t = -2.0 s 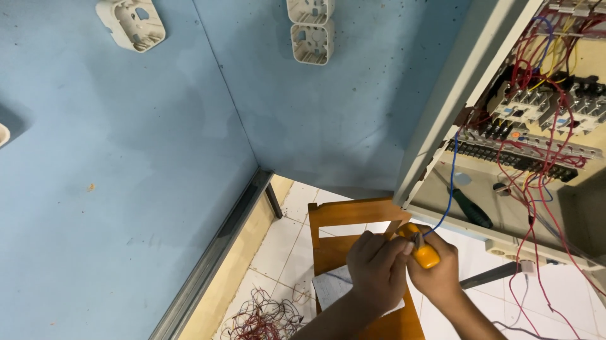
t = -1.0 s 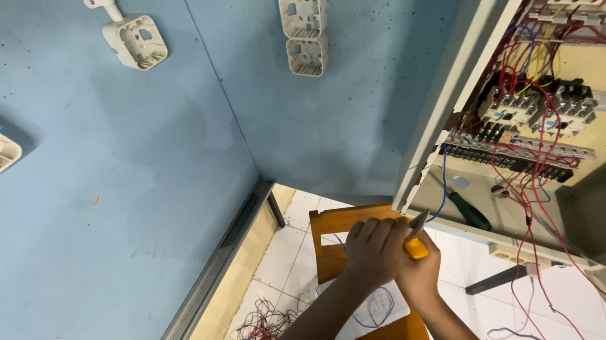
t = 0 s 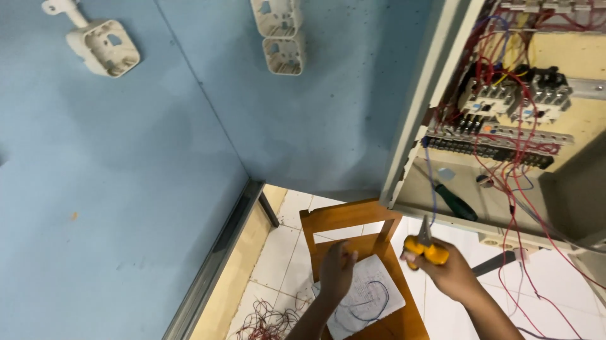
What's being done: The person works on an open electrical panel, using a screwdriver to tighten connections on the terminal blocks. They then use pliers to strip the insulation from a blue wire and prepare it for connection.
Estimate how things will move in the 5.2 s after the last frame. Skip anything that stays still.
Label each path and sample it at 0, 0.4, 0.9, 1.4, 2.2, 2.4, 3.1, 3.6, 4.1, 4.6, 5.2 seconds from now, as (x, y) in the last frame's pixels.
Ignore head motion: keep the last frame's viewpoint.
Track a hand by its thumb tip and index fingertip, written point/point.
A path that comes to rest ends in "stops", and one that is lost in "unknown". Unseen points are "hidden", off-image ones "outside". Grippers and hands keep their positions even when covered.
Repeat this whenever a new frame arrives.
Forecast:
yellow-handled long-nose pliers: (424, 247) (454, 290) (497, 296) (519, 265) (491, 259) (493, 261) (505, 263) (507, 257) (515, 253) (525, 223) (501, 228)
long blue wire: (429, 170) (443, 153) (437, 141) (424, 142) (428, 139) (431, 135) (432, 137) (440, 137) (433, 134) (435, 134) (434, 125)
left hand: (357, 250)/(351, 252) (450, 241)/(456, 247) (491, 230)/(483, 236) (447, 238)/(441, 243) (486, 228)/(488, 232) (490, 234)/(498, 236) (494, 236)/(499, 241) (489, 240)/(493, 244) (519, 233)/(517, 231) (506, 210)/(504, 217) (512, 197)/(510, 202)
right hand: (408, 256)/(404, 246) (446, 311)/(431, 309) (485, 309)/(466, 281) (495, 263)/(500, 245) (470, 259)/(493, 235) (467, 264)/(494, 236) (492, 262)/(525, 242) (492, 250)/(528, 235) (500, 243)/(513, 230) (524, 204)/(543, 200) (479, 223)/(496, 215)

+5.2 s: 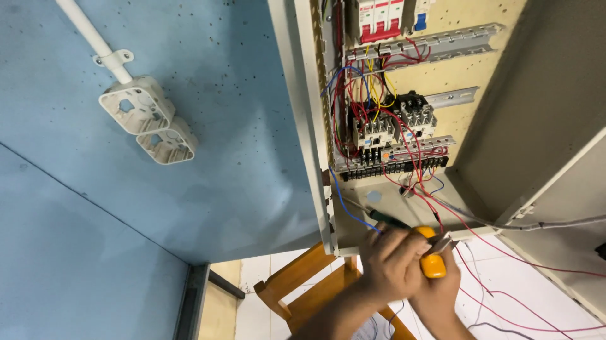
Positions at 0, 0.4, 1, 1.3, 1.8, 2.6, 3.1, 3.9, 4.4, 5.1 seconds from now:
yellow-handled long-nose pliers: (431, 252) (462, 245) (434, 249) (453, 247) (437, 252) (460, 248) (458, 244) (450, 261) (468, 258) (475, 249)
long blue wire: (334, 177) (359, 163) (333, 175) (359, 166) (332, 175) (338, 170) (358, 163) (348, 163) (370, 159) (371, 158)
left hand: (421, 243)/(423, 243) (435, 257)/(435, 261) (424, 244)/(424, 246) (433, 254)/(436, 266) (428, 247)/(430, 254) (446, 254)/(449, 250) (440, 250)/(444, 254) (440, 264)/(442, 270) (450, 266)/(452, 277) (445, 260)/(446, 273)
right hand: (411, 254)/(422, 240) (449, 219)/(466, 215) (415, 248)/(425, 238) (445, 221)/(459, 219) (413, 249)/(423, 214) (436, 237)/(449, 225) (446, 220)/(462, 215) (434, 267)/(445, 223) (452, 233)/(470, 222) (463, 219)/(482, 224)

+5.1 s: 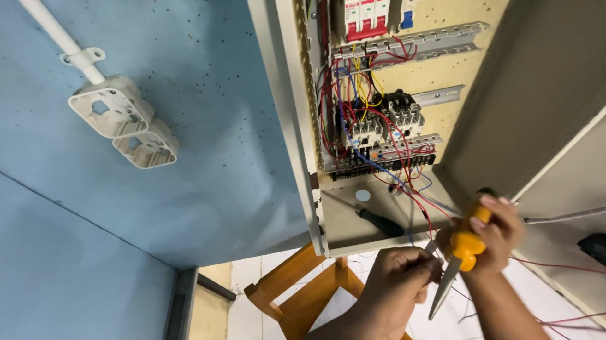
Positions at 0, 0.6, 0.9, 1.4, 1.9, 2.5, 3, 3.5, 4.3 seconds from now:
yellow-handled long-nose pliers: (465, 247) (429, 253) (460, 251) (441, 266) (476, 268) (449, 269) (454, 289) (460, 287) (460, 311)
long blue wire: (362, 158) (341, 158) (366, 159) (353, 157) (367, 159) (351, 161) (363, 173) (355, 174) (361, 185)
left hand: (437, 259)/(438, 272) (427, 248)/(425, 254) (434, 261)/(438, 275) (444, 271)/(442, 288) (452, 282)/(453, 295) (445, 271)/(450, 275) (432, 289)/(444, 296) (448, 284)/(474, 291) (419, 299)/(427, 300)
right hand: (453, 217)/(472, 223) (432, 249)/(435, 235) (462, 219)/(474, 224) (435, 245)/(434, 218) (464, 237)/(483, 242) (445, 265)/(426, 236) (445, 278)/(420, 254) (439, 272)/(435, 244) (461, 308)/(429, 279)

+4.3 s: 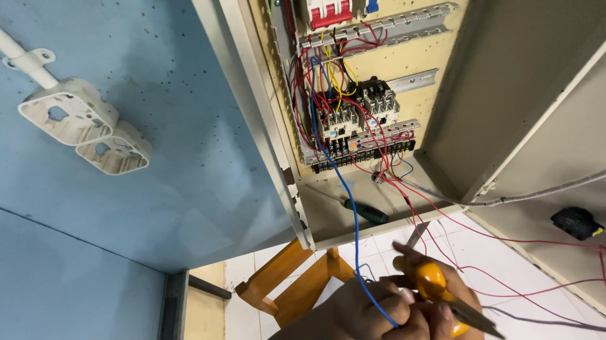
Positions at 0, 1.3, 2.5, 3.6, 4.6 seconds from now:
yellow-handled long-nose pliers: (442, 297) (414, 238) (416, 250) (452, 275) (456, 274)
long blue wire: (341, 177) (312, 148) (315, 145) (339, 154) (345, 155)
left hand: (403, 288)/(412, 287) (413, 222)/(408, 221) (406, 248)/(412, 250) (437, 278)/(437, 299) (443, 283)/(440, 297)
right hand: (443, 295)/(412, 267) (392, 256)/(395, 250) (414, 246)/(409, 222) (449, 288)/(438, 240) (448, 278)/(451, 247)

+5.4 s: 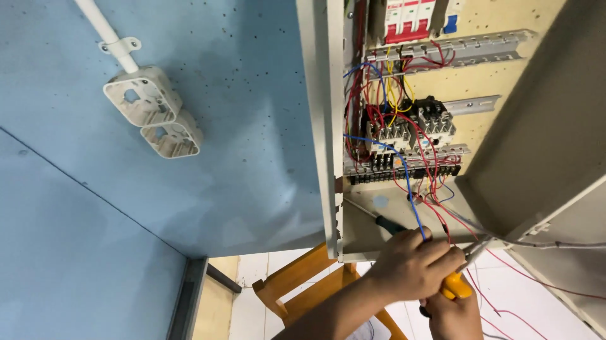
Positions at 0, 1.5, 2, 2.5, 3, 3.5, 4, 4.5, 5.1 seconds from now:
yellow-handled long-nose pliers: (457, 276) (506, 281) (486, 318) (485, 333) (487, 322) (510, 317) (497, 306) (471, 301) (469, 300)
long blue wire: (374, 142) (410, 161) (401, 162) (392, 180) (393, 183) (407, 178) (409, 171) (387, 167) (388, 167)
left hand: (452, 259)/(458, 258) (497, 299)/(496, 308) (483, 298)/(493, 316) (475, 320)/(489, 320) (490, 305)/(496, 317) (484, 316)/(481, 331) (488, 310)/(482, 326) (475, 294)/(474, 306) (470, 292)/(470, 302)
right hand: (429, 289)/(431, 291) (512, 275)/(513, 258) (492, 296)/(470, 283) (483, 320)/(454, 301) (494, 310)/(465, 308) (500, 271)/(516, 285) (475, 269)/(495, 280) (450, 292)/(476, 273) (443, 297)/(451, 271)

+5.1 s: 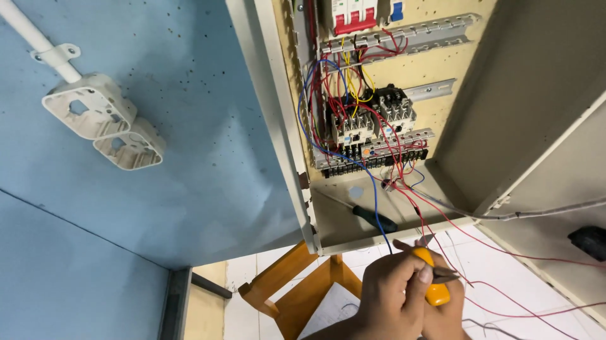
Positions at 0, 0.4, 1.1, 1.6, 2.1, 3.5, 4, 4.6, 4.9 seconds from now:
yellow-handled long-nose pliers: (432, 276) (437, 272) (363, 217) (353, 216) stops
long blue wire: (343, 157) (348, 162) (316, 169) (313, 163) (320, 165) (332, 161) (334, 163) stops
left hand: (425, 268)/(427, 278) (427, 274)/(429, 291) (348, 259)/(355, 272) (361, 258)/(366, 273) (381, 279)/(382, 282) (391, 275)/(389, 291) (391, 296)/(397, 306) (395, 282)/(393, 295) (398, 298)/(399, 304)
right hand: (408, 276)/(415, 250) (410, 272)/(423, 237) (372, 227)/(369, 211) (389, 267)/(379, 250) (398, 278)/(401, 288) (405, 293)/(410, 279) (416, 300)/(420, 309) (411, 296)/(411, 285) (416, 302)/(424, 312)

